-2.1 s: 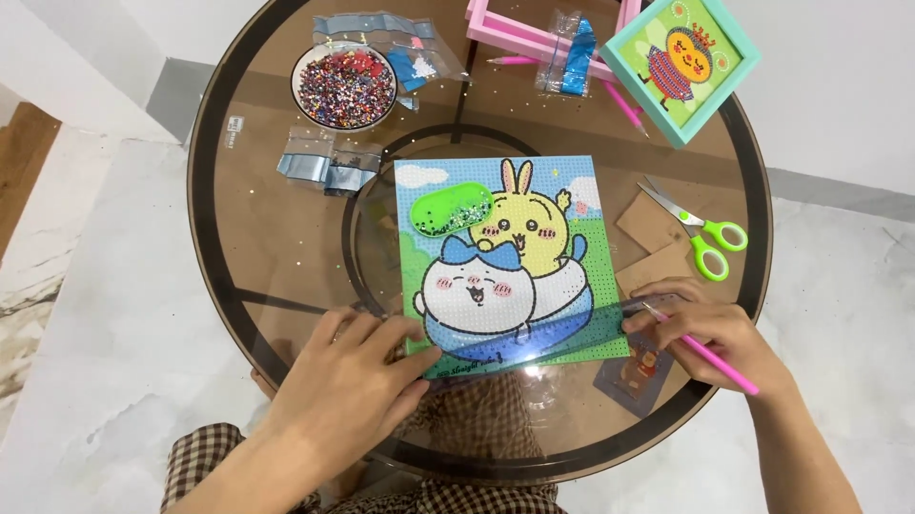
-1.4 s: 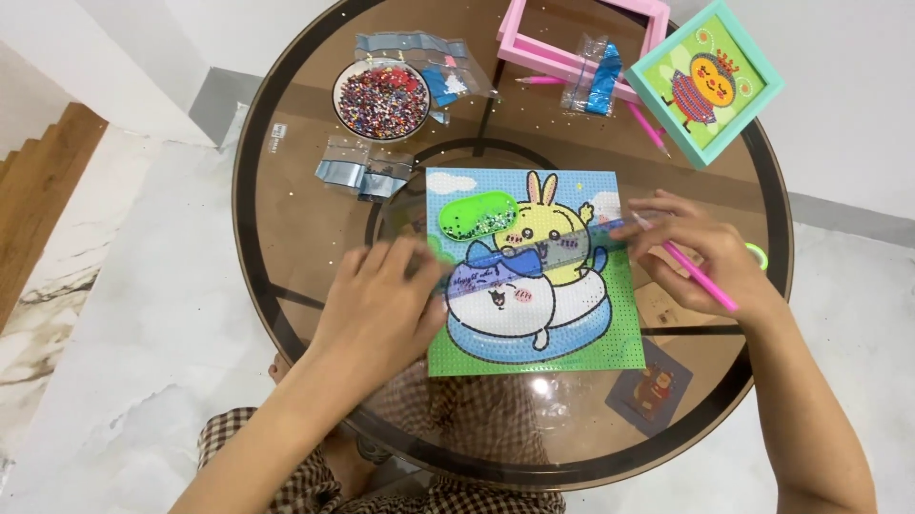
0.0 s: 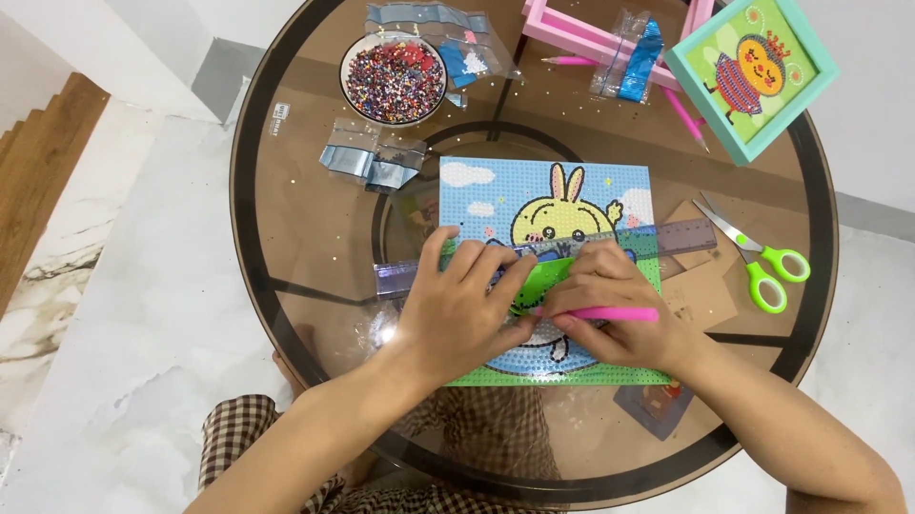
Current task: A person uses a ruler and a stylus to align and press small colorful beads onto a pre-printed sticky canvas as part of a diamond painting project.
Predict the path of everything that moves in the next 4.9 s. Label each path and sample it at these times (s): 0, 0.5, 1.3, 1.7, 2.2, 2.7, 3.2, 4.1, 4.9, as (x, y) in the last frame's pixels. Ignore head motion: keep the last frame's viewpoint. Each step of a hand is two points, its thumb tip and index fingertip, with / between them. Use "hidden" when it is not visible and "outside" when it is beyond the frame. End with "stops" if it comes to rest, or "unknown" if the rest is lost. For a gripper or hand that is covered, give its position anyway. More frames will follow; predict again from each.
pink stylus pen: (598, 314) (590, 314) (585, 315) (586, 315) (615, 250) (608, 259) (605, 263) (763, 319) (699, 358)
right hand: (548, 318)/(539, 315) (543, 319)/(537, 316) (541, 320)/(533, 314) (540, 318)/(534, 312) (573, 256)/(564, 265) (568, 259)/(557, 268) (566, 263)/(555, 268) (726, 321)/(696, 332) (658, 350)/(646, 350)

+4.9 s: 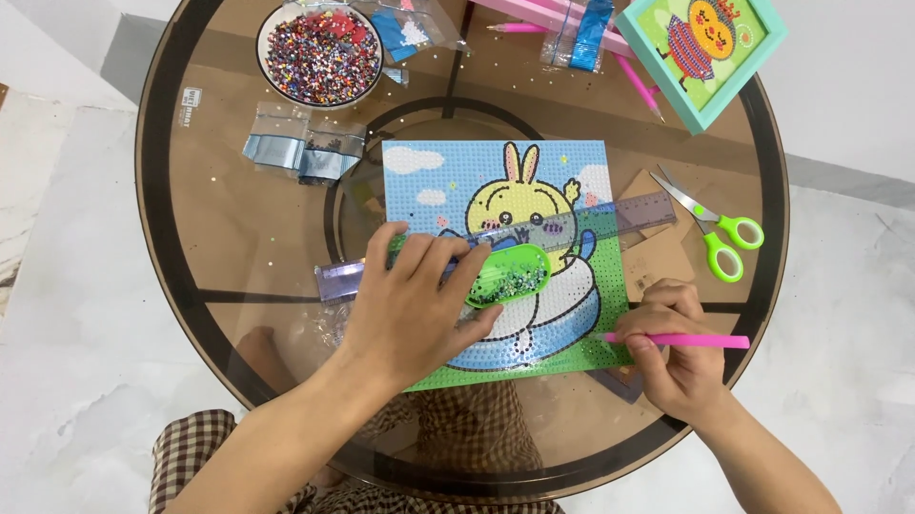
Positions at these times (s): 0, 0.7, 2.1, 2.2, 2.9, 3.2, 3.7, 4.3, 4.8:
transparent blue ruler: (500, 241) (500, 241) (518, 362) (521, 336) (511, 246) (517, 244) (512, 234) stops
green bead tray: (506, 276) (508, 274) (430, 206) (430, 206) (439, 204) (462, 225) (510, 284) stops
pink stylus pen: (675, 340) (663, 361) (715, 360) (738, 339) (663, 245) (661, 249) (579, 300) (564, 322) (574, 318)
left hand: (500, 306)/(483, 249) (504, 304)/(485, 247) (357, 416)/(391, 389) (341, 406)/(402, 364) (446, 245)/(414, 185) (460, 250)/(435, 202) (500, 306)/(496, 261) stops
right hand: (634, 335)/(622, 335) (610, 344)/(606, 351) (682, 357)/(672, 373) (694, 338)/(695, 357) (620, 249)/(602, 261) (629, 236)/(600, 225) (531, 301)/(520, 298) (514, 329)/(509, 321) (523, 322)/(517, 319)

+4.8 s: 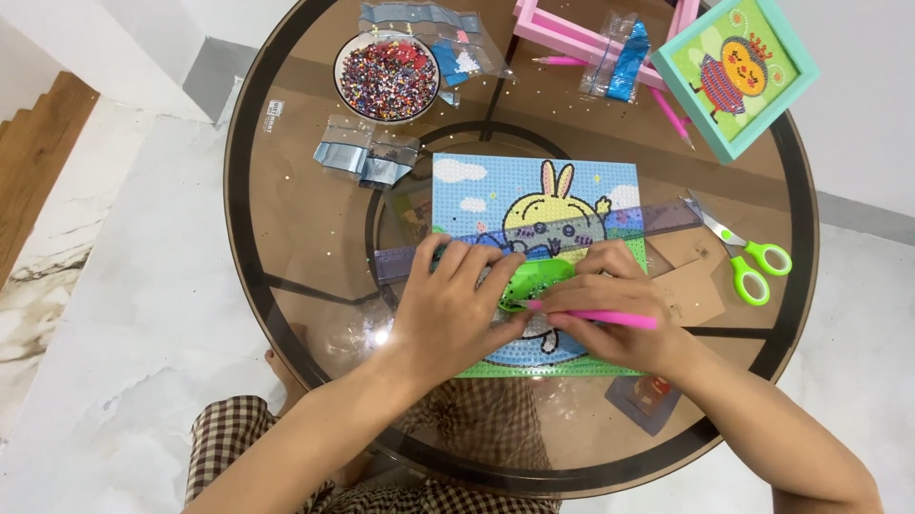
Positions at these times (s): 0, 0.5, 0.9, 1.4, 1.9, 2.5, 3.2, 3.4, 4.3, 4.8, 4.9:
transparent blue ruler: (540, 240) (540, 240) (540, 240) (540, 240) (540, 240) (538, 241) (537, 339) (544, 291) (543, 232) stops
green bead tray: (536, 286) (532, 283) (532, 283) (533, 282) (469, 206) (464, 205) (464, 205) (464, 205) (473, 202) (532, 259) (538, 264)
pink stylus pen: (589, 314) (716, 341) (691, 350) (685, 352) (736, 344) (701, 243) (726, 354) (732, 302) hidden hidden hidden
left hand: (526, 304)/(518, 261) (532, 311)/(512, 256) (530, 310)/(514, 255) (531, 309)/(512, 254) (473, 230)/(441, 181) (391, 298)/(402, 250) (373, 374)/(423, 341) (404, 327)/(424, 297) (466, 234)/(440, 186) (525, 282)/(506, 236) (530, 286)/(514, 242)
right hand: (542, 315)/(536, 312) (681, 344)/(661, 333) (657, 344)/(648, 342) (644, 345)/(636, 349) (702, 328)/(681, 316) (682, 254)/(677, 233) (699, 354)/(692, 354) (690, 308)/(690, 300) (734, 458)/(683, 426) (662, 421)/(629, 406) (656, 410)/(623, 398)

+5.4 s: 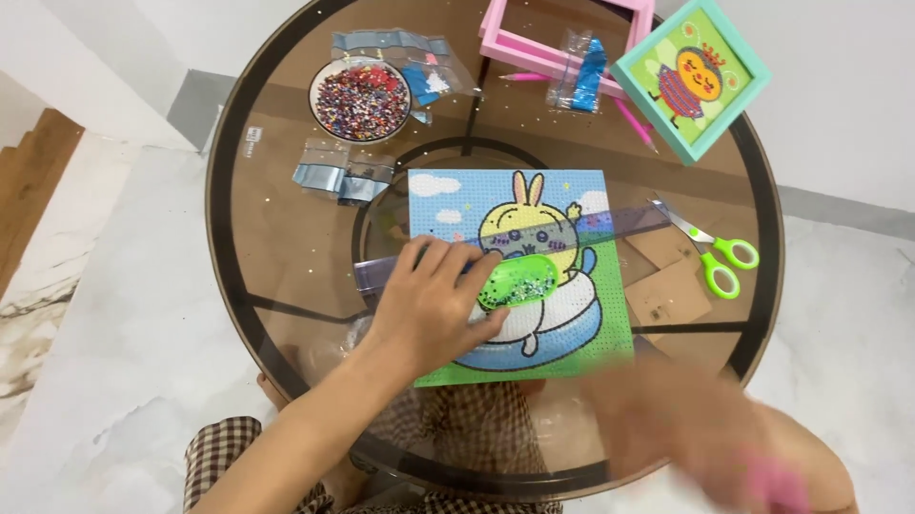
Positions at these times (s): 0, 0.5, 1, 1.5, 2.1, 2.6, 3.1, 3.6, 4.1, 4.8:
transparent blue ruler: (515, 244) (515, 244) (515, 244) (515, 244) (515, 244) (515, 244) (515, 244) (515, 244) (515, 248) (521, 354)
green bead tray: (516, 281) (508, 280) (509, 277) (508, 277) (511, 281) (513, 280) (512, 280) (511, 281) (456, 215) (448, 212)
pink stylus pen: (769, 480) (558, 296) (549, 303) (550, 304) (698, 329) (660, 358) (652, 359) (649, 358) (659, 242) (705, 371)
left hand: (506, 306)/(494, 256) (504, 299)/(492, 263) (504, 300)/(493, 260) (501, 297)/(494, 259) (505, 310)/(489, 257) (505, 309)/(489, 258) (505, 309)/(489, 257) (504, 309)/(487, 257) (452, 241)/(425, 194) (378, 395)/(411, 372)
right hand: (664, 365)/(606, 363) (533, 300)/(514, 298) (523, 304)/(511, 311) (522, 306)/(510, 313) (709, 340)/(659, 347) (647, 357)/(625, 371) (638, 361)/(617, 375) (627, 342)/(613, 375) (640, 255)/(635, 245) (686, 366)/(665, 370)

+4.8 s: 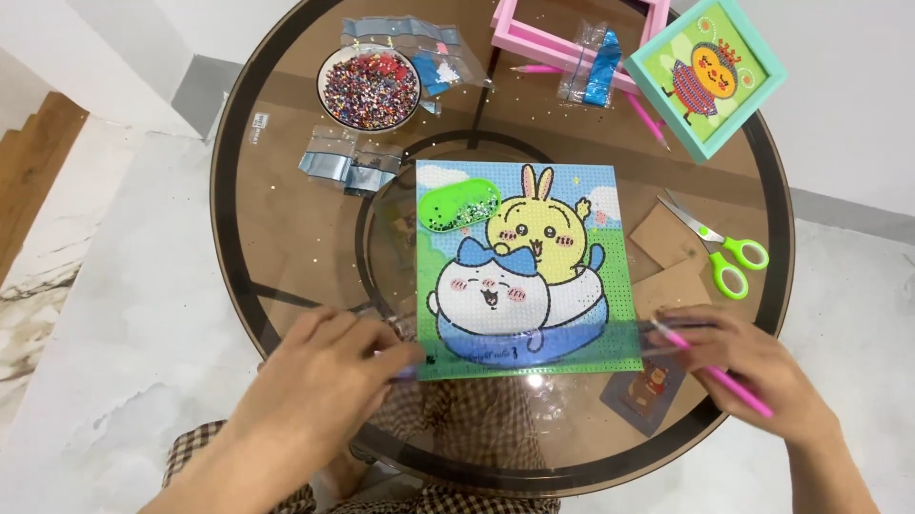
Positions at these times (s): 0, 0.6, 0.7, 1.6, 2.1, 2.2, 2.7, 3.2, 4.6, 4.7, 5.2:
transparent blue ruler: (526, 347) (520, 251) (519, 248) (526, 245) stops
green bead tray: (457, 206) (457, 206) (457, 206) (492, 249) (502, 261) stops
pink stylus pen: (711, 368) (674, 250) (684, 244) (583, 262) (556, 295) (556, 295) (553, 294) (554, 294) (563, 288) (585, 279) (671, 330)
left hand: (381, 384)/(415, 362) (397, 306)/(416, 259) (408, 275)/(411, 231) (489, 278)/(472, 229) (496, 280)/(488, 237) (498, 282)/(487, 238) (497, 284)/(489, 237) (498, 284)/(489, 238) (498, 284)/(486, 239) (498, 281)/(485, 239) (498, 291)/(481, 237)
right hand: (691, 363)/(670, 367) (646, 257)/(644, 248) (659, 244)/(655, 248) (544, 258)/(532, 250) (518, 302)/(513, 296) (518, 302)/(513, 295) (514, 300)/(509, 295) (516, 301)/(512, 296) (521, 289)/(519, 289) (544, 284)/(536, 281) (645, 332)/(628, 332)

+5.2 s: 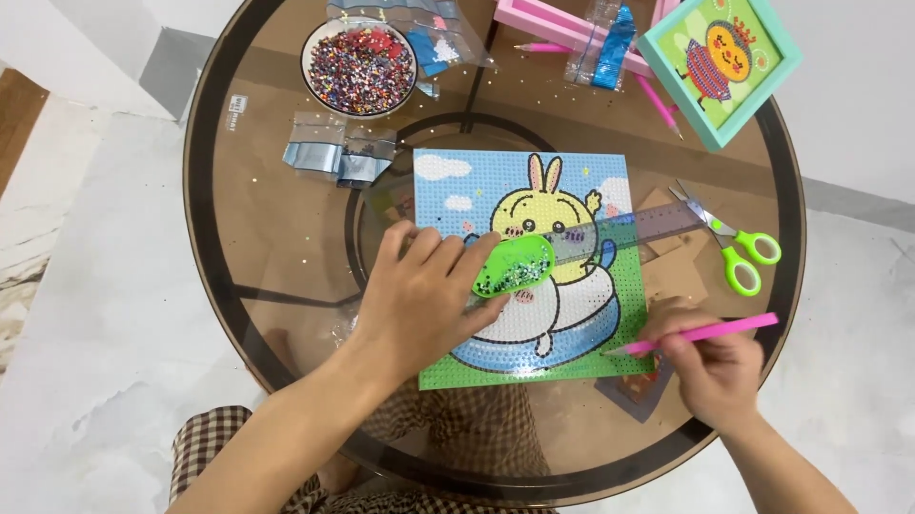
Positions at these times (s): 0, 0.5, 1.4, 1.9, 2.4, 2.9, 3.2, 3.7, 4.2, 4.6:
transparent blue ruler: (538, 244) (538, 244) (538, 252) (541, 298) (553, 353) (546, 259) (558, 255) stops
green bead tray: (512, 266) (514, 266) (462, 201) (474, 211) (474, 211) (468, 213) (505, 251) (510, 262) stops
pink stylus pen: (695, 334) (682, 340) (694, 244) (739, 299) (736, 346) (736, 260) (717, 259) (628, 263) (621, 262) (617, 263)
left hand: (509, 293)/(491, 235) (510, 292)/(491, 232) (469, 229)/(439, 175) (489, 275)/(466, 163) (499, 361)/(507, 193) (462, 250)/(448, 196) (492, 289)/(491, 225) (491, 298)/(492, 238) (488, 292)/(491, 237) (487, 292)/(490, 237)
right hand: (666, 336)/(648, 335) (647, 343)/(635, 337) (673, 253)/(664, 250) (702, 303)/(703, 313) (699, 350)/(698, 364) (691, 268)/(686, 270) (659, 264)/(629, 227) (588, 271)/(573, 266) (580, 269)/(569, 262) (579, 268)/(567, 264)

